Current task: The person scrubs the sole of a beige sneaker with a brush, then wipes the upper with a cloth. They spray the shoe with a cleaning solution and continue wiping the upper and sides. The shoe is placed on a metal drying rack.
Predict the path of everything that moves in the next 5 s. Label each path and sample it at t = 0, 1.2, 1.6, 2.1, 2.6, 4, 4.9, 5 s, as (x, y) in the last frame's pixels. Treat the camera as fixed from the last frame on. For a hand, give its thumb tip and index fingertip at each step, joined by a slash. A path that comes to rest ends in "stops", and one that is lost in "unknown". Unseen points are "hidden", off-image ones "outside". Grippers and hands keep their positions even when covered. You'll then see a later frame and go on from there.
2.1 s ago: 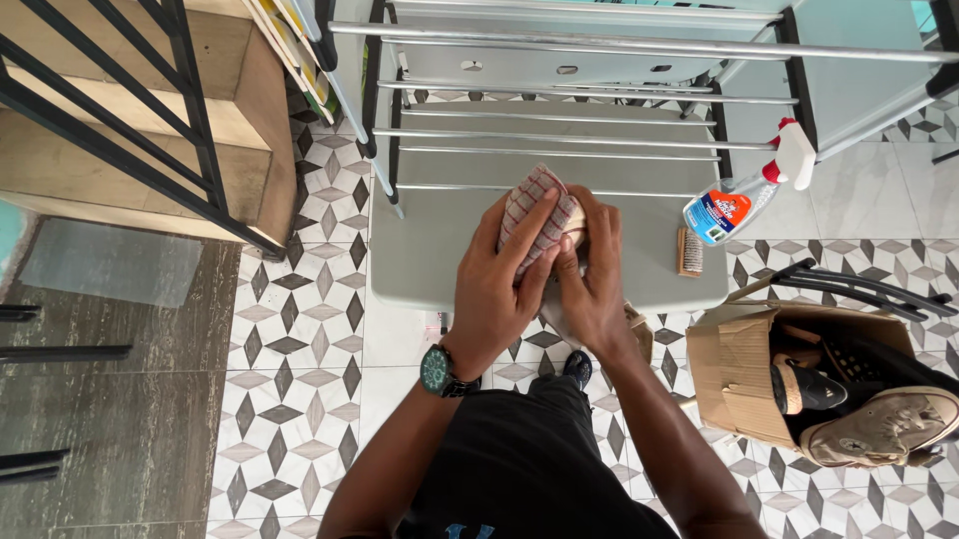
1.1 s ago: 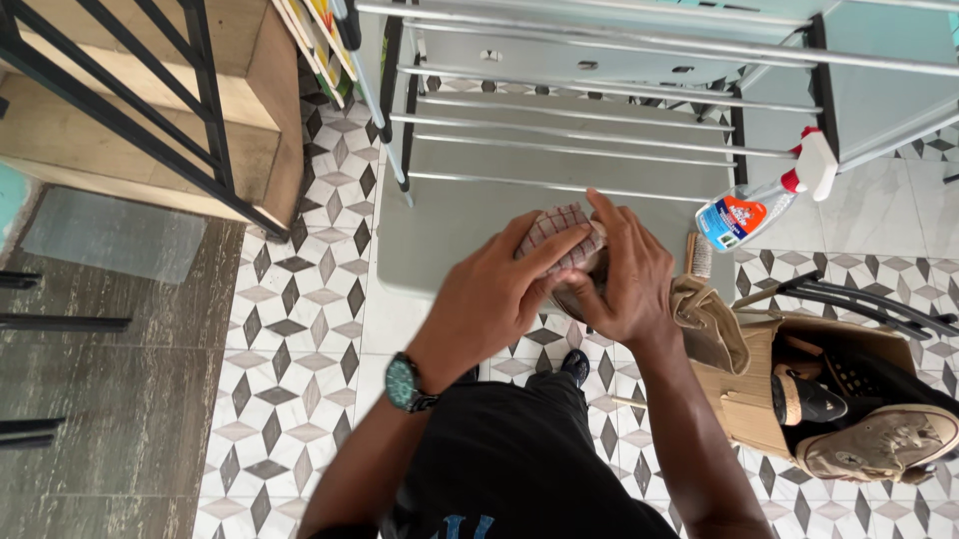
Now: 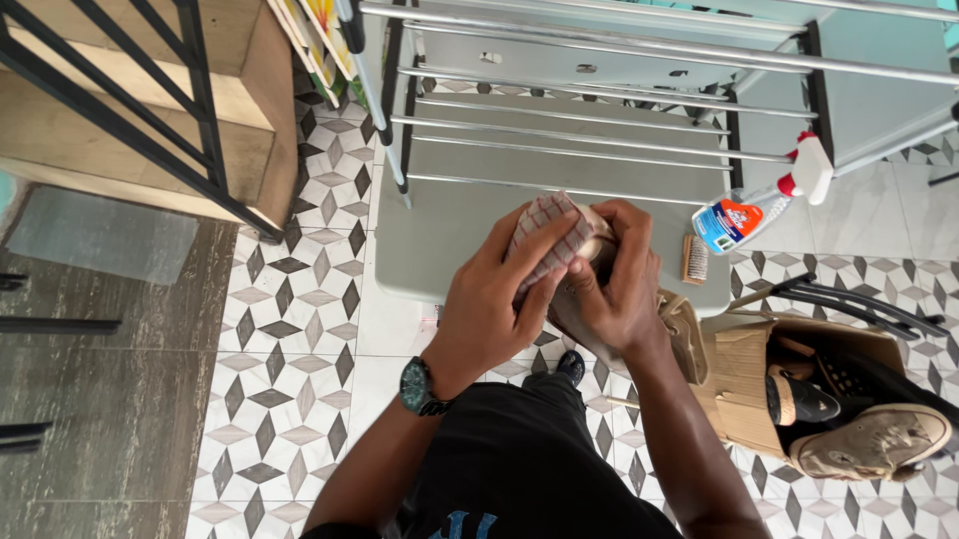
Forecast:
beige high-top sneaker: (607, 296) (604, 297) (604, 292) (600, 292) (646, 235) (642, 283) (606, 345) (608, 338)
checkered cleaning cloth: (547, 235) (570, 236) (569, 237) (569, 240) (603, 264) (521, 254) (509, 181) (499, 188)
left hand: (558, 271)/(566, 217) (578, 259)/(569, 199) (586, 270)/(584, 215) (583, 264)/(579, 209) (615, 297)/(615, 242) (526, 273)/(536, 234) (497, 191)/(539, 168) (501, 187)/(507, 147)
right hand: (569, 254)/(602, 211) (622, 244)/(674, 187) (626, 224)/(680, 179) (626, 222)/(678, 182) (759, 180)/(743, 160) (692, 227)/(622, 163) (661, 291)/(584, 209) (668, 278)/(609, 195)

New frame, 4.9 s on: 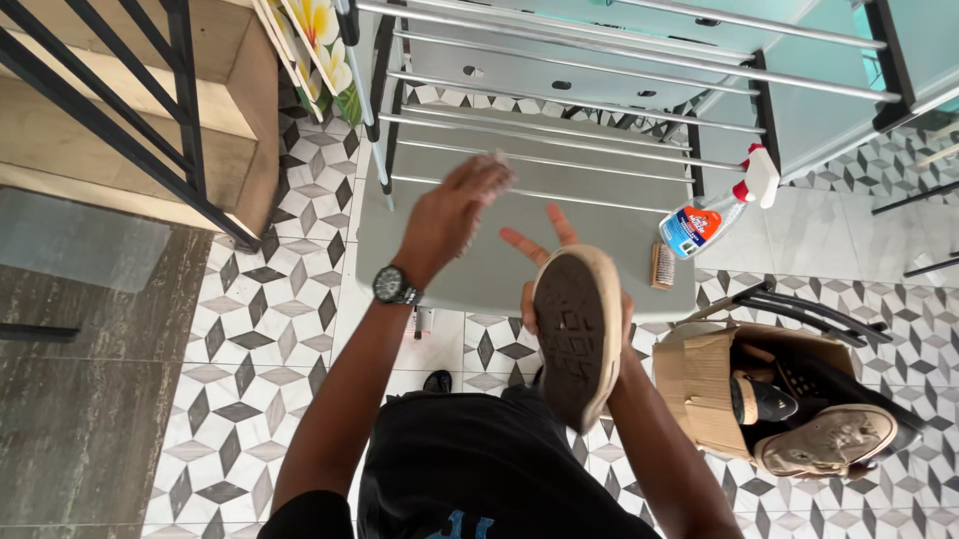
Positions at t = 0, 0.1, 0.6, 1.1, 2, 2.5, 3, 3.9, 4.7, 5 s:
beige high-top sneaker: (577, 332) (579, 326) (585, 280) (566, 293) (575, 283) (610, 243) (612, 238) (582, 242) (605, 223) (575, 238)
checkered cleaning cloth: (482, 187) (473, 192) (560, 265) (548, 222) (539, 228) (556, 283) (543, 299) (535, 259) (542, 268) (533, 238)
left hand: (472, 197)/(510, 174) (475, 192)/(480, 153) (571, 288)/(574, 246) (563, 242)/(561, 197) (555, 249)/(556, 203) (569, 312)/(571, 266) (557, 325)/(559, 284) (541, 284)/(543, 245) (550, 298)/(550, 254) (540, 250)/(540, 208)
right hand: (625, 277)/(553, 207) (631, 266)/(575, 194) (640, 201)/(645, 190) (595, 229)/(644, 206) (600, 220)/(660, 193) (697, 195)/(688, 190) (702, 184)/(685, 183) (649, 195)/(619, 191) (699, 171)/(664, 161) (635, 183)/(623, 186)

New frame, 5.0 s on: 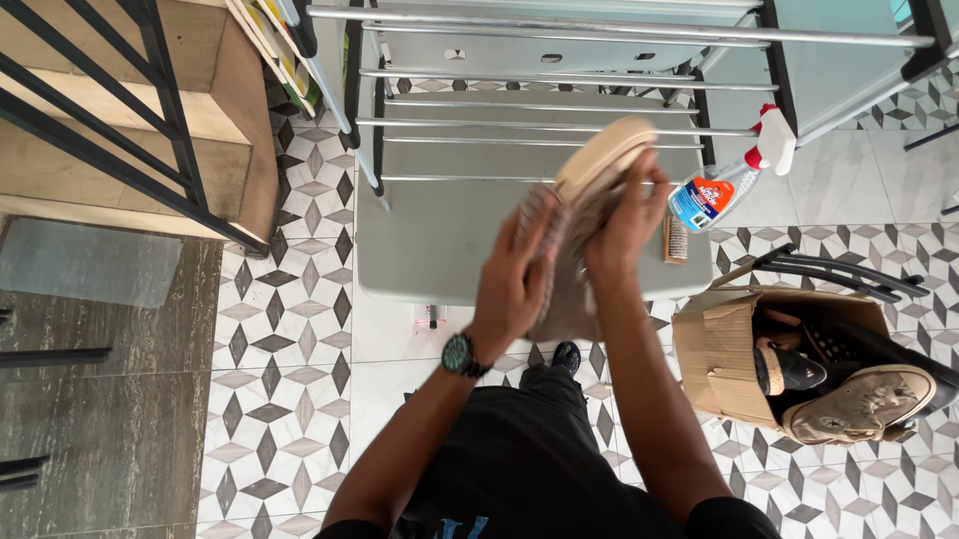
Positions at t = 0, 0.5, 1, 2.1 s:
beige high-top sneaker: (587, 225) (606, 211) (623, 210) (611, 221)
checkered cleaning cloth: (541, 232) (540, 273) (547, 266) (555, 249)
left hand: (549, 244)/(547, 199) (551, 290)/(548, 245) (555, 290)/(550, 244) (564, 271)/(562, 225)
right hand: (650, 164)/(638, 165) (685, 145)/(681, 143) (717, 146)/(707, 146) (699, 169)/(684, 163)

